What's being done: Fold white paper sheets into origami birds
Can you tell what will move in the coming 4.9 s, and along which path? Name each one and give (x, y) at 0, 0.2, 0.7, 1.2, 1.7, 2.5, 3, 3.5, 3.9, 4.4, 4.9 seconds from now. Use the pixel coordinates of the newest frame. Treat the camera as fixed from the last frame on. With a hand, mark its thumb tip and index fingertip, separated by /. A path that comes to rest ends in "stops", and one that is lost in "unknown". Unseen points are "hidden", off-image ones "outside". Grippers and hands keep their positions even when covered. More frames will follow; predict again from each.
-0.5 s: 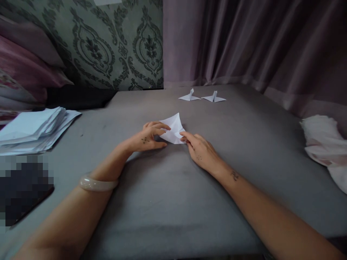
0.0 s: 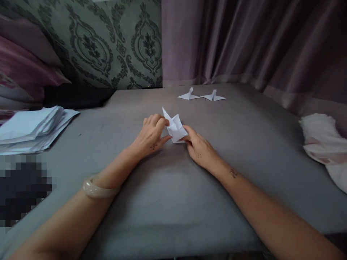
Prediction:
white creased origami paper: (176, 129) (176, 128) (177, 129) (176, 128) (177, 127) (178, 127) (179, 128) (184, 137) (182, 137) (174, 131) (183, 132)
left hand: (173, 136)/(170, 125) (173, 137)/(174, 139) (176, 142)/(180, 144) (176, 143)/(184, 143) (176, 143)/(189, 142) (176, 144)/(181, 144) (169, 134)/(178, 125) (178, 139)/(182, 129) (172, 127)/(173, 132) (161, 121)/(163, 128) (173, 127)/(166, 119)
right hand: (190, 143)/(181, 127) (189, 143)/(183, 126) (191, 138)/(191, 129) (189, 137)/(190, 131) (189, 139)/(192, 131) (190, 139)/(193, 130) (185, 138)/(183, 137) (188, 130)/(186, 132) (216, 110)/(203, 114) (186, 130)/(182, 135) (196, 127)/(195, 132)

